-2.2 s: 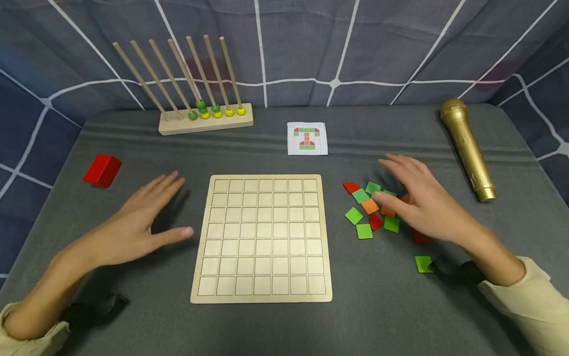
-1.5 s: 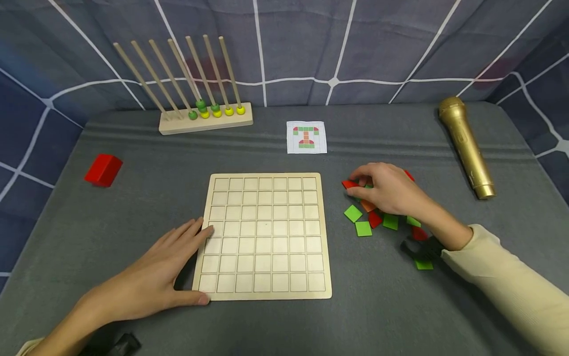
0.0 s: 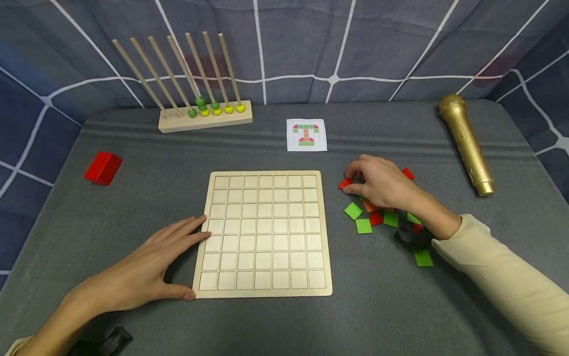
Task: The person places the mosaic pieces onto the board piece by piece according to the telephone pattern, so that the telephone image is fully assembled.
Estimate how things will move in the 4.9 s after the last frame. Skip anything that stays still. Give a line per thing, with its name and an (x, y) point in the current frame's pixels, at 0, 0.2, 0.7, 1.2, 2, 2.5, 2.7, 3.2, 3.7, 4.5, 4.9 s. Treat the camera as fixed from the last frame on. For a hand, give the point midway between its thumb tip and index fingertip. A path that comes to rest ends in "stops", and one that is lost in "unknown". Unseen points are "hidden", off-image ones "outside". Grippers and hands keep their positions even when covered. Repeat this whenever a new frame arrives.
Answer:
red quarter-circle tile: (345, 184) (343, 183) (326, 196) (330, 202) (332, 199) (328, 193) (317, 193) (246, 190) (230, 193) stops
right hand: (346, 187) (344, 186) (334, 183) (329, 201) (332, 202) (328, 198) (316, 199) (245, 194) (231, 196) stops

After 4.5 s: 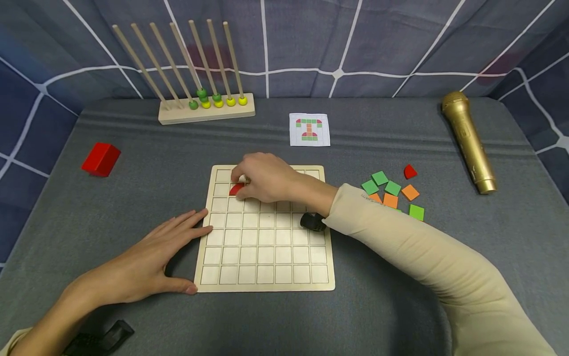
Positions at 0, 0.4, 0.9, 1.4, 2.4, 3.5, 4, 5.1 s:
lime green square tile: (356, 208) (356, 208) (356, 208) (356, 208) (352, 203) (255, 201) (233, 202) (236, 203)
right hand: (230, 194) (234, 192) (308, 193) (357, 199) (347, 205) (248, 203) (228, 208) (233, 209)

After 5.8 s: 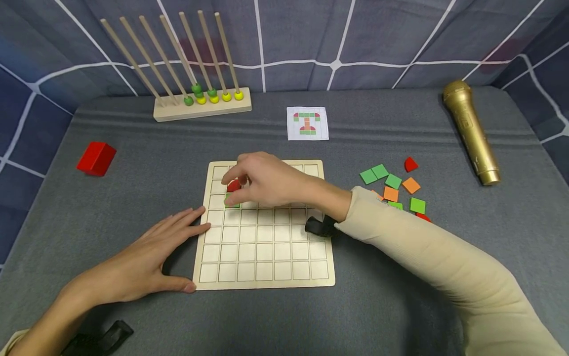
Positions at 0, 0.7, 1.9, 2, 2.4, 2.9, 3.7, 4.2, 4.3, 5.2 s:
green square tile: (368, 176) hidden (368, 177) (368, 176) (367, 178) (365, 176) (319, 175) (261, 182) (255, 184) (249, 185)
right hand: (223, 198) (329, 184) (369, 181) (368, 178) (363, 177) (361, 176) (315, 174) (253, 180) (246, 182) (241, 184)

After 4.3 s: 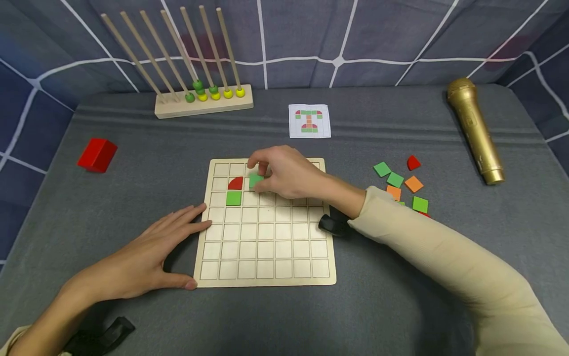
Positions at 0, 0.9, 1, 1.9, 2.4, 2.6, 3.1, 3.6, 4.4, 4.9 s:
green square tile: (382, 169) (382, 169) (382, 169) (382, 169) (382, 169) (382, 169) (382, 169) (379, 172) (372, 173) (369, 171)
right hand: (248, 180) (243, 182) (244, 183) (267, 181) (324, 172) (354, 161) (385, 156) (383, 163) (372, 174) (370, 172)

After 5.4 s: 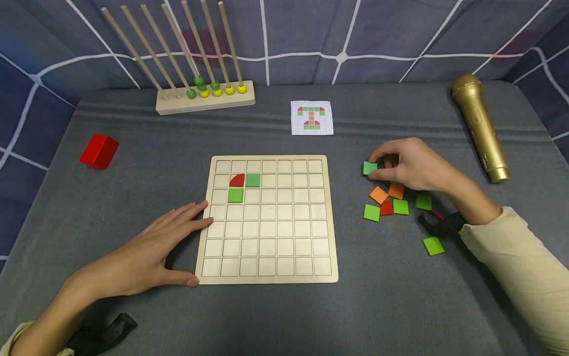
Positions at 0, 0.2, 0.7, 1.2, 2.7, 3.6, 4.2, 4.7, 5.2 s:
green square tile: (370, 168) (369, 166) (349, 175) (327, 173) (268, 180) stops
right hand: (369, 172) (368, 169) (349, 179) (324, 174) (262, 184) (262, 183) (270, 178) (331, 181) (400, 195)

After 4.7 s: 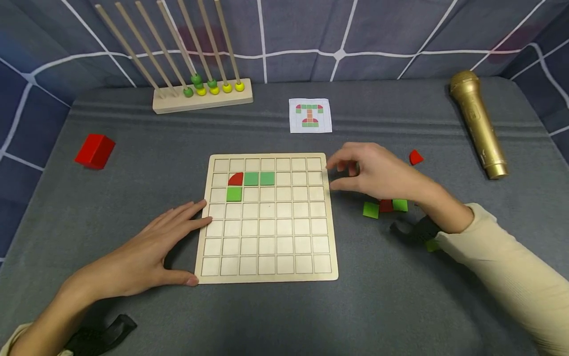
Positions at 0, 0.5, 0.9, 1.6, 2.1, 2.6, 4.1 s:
green square tile: (396, 175) (396, 175) (396, 175) (395, 174) (389, 169) (387, 169) (292, 177)
right hand: (329, 179) (399, 192) (399, 180) (387, 174) (383, 168) (380, 168) (279, 175)

